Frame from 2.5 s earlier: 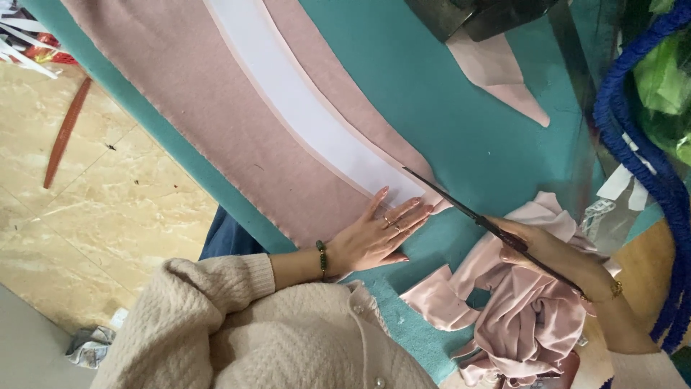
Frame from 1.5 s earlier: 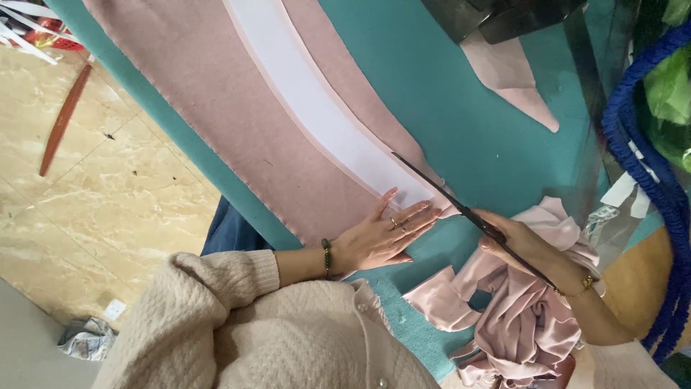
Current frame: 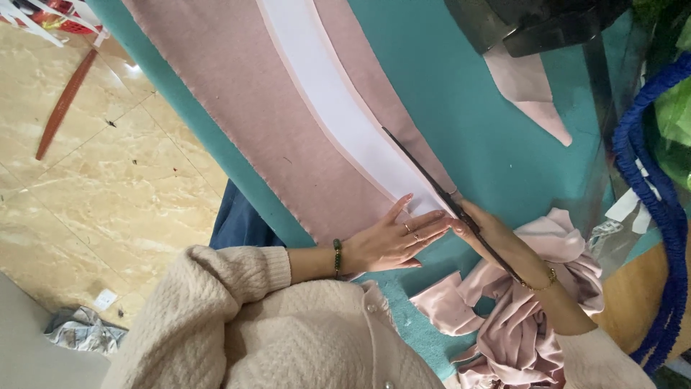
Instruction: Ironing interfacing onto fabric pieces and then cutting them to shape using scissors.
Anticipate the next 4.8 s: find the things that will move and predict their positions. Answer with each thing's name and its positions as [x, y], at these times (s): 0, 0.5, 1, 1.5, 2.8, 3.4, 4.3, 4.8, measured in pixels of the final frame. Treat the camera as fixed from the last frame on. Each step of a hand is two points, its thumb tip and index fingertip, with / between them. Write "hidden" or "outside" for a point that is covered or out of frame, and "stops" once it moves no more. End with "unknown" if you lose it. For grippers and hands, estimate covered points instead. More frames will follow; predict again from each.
large black tailor's scissors: [453, 205] [450, 202] [438, 193] [433, 190] [413, 179] [507, 210] [485, 304] [487, 294]
narrow pink fabric strip: hidden hidden [411, 136] [411, 136] [411, 136] [411, 136] [435, 58] [424, 61]
left hand: [422, 262]/[448, 230] [419, 264]/[444, 231] [361, 152]/[366, 124] [355, 134]/[356, 92] [356, 134]/[350, 85] [359, 136]/[354, 88] [424, 117]/[433, 94] [398, 270]/[424, 239]
right hand: [440, 215]/[440, 211] [448, 218]/[449, 219] [435, 212]/[438, 208] [434, 209]/[437, 219] [413, 196]/[425, 211] [507, 234]/[497, 228] [493, 332]/[479, 304] [520, 314]/[497, 292]

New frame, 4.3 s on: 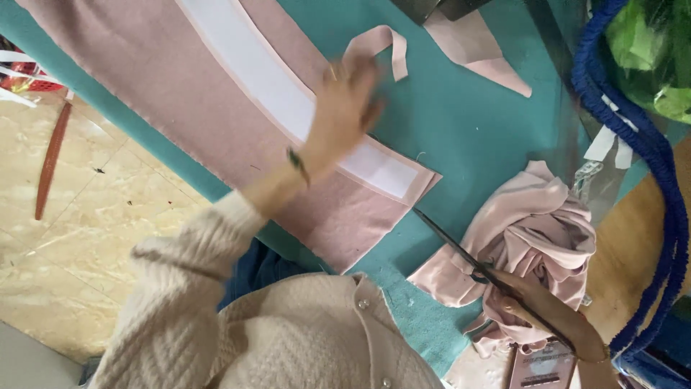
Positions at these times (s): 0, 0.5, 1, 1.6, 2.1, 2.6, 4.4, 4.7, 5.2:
large black tailor's scissors: [483, 270] [484, 260] [468, 258] [380, 268] [388, 252] [390, 249] [466, 231] [457, 229] [439, 221]
left hand: [376, 98]/[378, 74] [387, 253]/[404, 217] [377, 264]/[394, 223] [381, 227]/[386, 224] [386, 227]/[390, 225] [385, 224]/[392, 224] [382, 241]/[398, 231] [376, 241]/[396, 234] [375, 241]/[396, 235]
right hand: [495, 295]/[478, 271] [520, 273]/[493, 256] [487, 282]/[466, 280] [390, 293]/[379, 272] [383, 266]/[360, 263] [385, 260]/[364, 256] [500, 256]/[468, 232] [478, 248]/[467, 236] [456, 236]/[438, 238]

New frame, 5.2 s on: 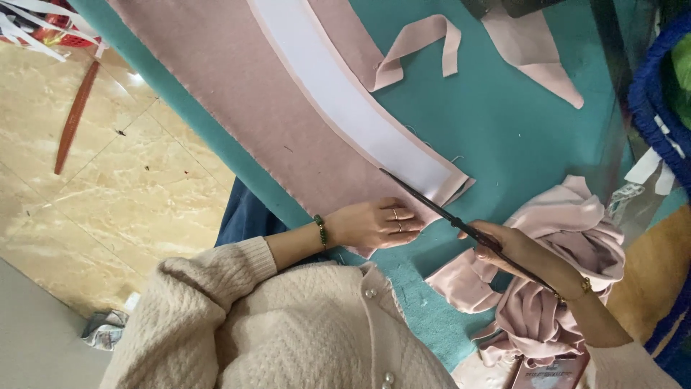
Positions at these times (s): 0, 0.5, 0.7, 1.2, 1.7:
large black tailor's scissors: [459, 224] [435, 209] [427, 205] [406, 191] [376, 175]
left hand: [392, 236]/[414, 233] [407, 239]/[415, 236] [408, 240]/[414, 238] [407, 243]/[410, 242] [366, 244]/[364, 240]
right hand: [475, 241]/[456, 241] [441, 232]/[433, 218] [433, 230]/[425, 215] [406, 208]/[405, 210] [380, 198]/[383, 209]

